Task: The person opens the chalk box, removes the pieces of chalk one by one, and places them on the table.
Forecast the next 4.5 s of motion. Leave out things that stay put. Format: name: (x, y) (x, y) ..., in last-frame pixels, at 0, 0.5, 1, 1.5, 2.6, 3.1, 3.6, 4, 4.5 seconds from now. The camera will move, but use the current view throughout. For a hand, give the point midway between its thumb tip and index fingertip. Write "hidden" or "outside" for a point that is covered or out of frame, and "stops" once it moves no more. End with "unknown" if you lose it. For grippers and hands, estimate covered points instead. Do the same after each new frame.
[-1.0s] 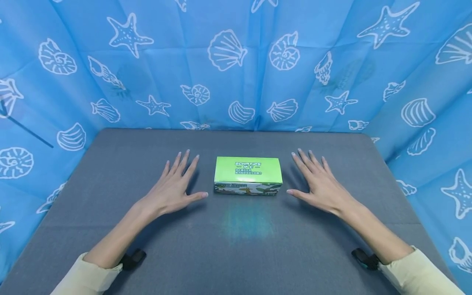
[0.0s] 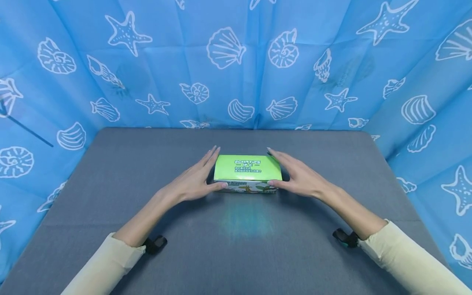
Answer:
right hand: (272, 165) (270, 168) (270, 169) (271, 168) (275, 160) (286, 164) (286, 157) (282, 157) (279, 160)

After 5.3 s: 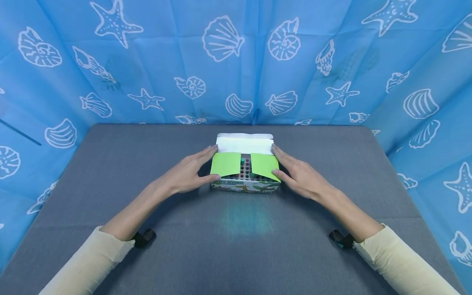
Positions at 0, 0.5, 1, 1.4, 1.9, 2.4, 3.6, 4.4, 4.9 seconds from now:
right hand: (277, 159) (276, 160) (271, 163) (279, 157) (290, 154) (299, 159) (295, 171) (280, 162) (276, 161)

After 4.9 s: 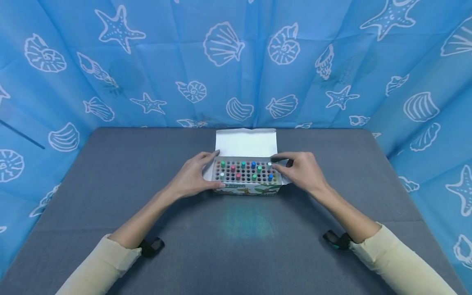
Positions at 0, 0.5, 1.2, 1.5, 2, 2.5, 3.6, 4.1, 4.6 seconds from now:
white chalk stick: (270, 165) (269, 163) (270, 161) (271, 158) (267, 165) (257, 179) (237, 216) (237, 221) (237, 223)
right hand: (276, 163) (272, 164) (274, 158) (276, 152) (273, 155) (263, 167) (241, 202) (242, 207) (242, 208)

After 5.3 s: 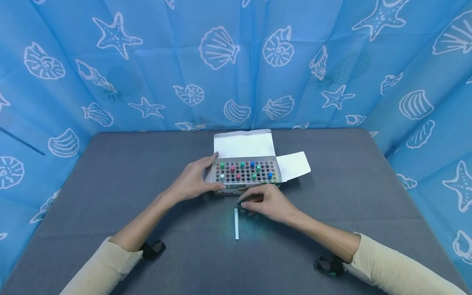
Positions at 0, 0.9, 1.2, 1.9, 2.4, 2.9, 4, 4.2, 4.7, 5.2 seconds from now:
blue chalk stick: (270, 175) hidden hidden (270, 175) (270, 174) (269, 173) (270, 170) (271, 168) (269, 170) (260, 189)
right hand: (244, 204) (264, 181) (271, 172) (277, 171) (273, 175) (271, 174) (273, 165) (275, 162) (274, 162) (265, 176)

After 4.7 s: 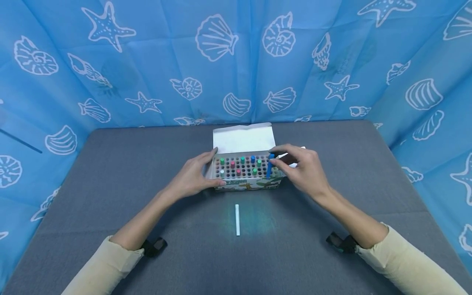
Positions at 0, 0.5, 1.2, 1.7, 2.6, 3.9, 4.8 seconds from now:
blue chalk stick: (270, 166) (261, 185) (248, 208) (245, 218) stops
right hand: (275, 158) (266, 173) (252, 194) (249, 204) (250, 203) (263, 171) (268, 159)

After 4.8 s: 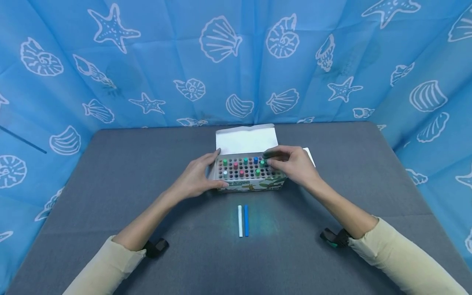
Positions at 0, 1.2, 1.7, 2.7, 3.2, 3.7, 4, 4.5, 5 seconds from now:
green chalk stick: (263, 162) (263, 164) (263, 162) (264, 160) (261, 178) (255, 196) (254, 204) (253, 213) (252, 219)
right hand: (272, 160) (265, 166) (268, 161) (272, 153) (268, 167) (260, 183) (258, 191) (255, 200) (257, 203)

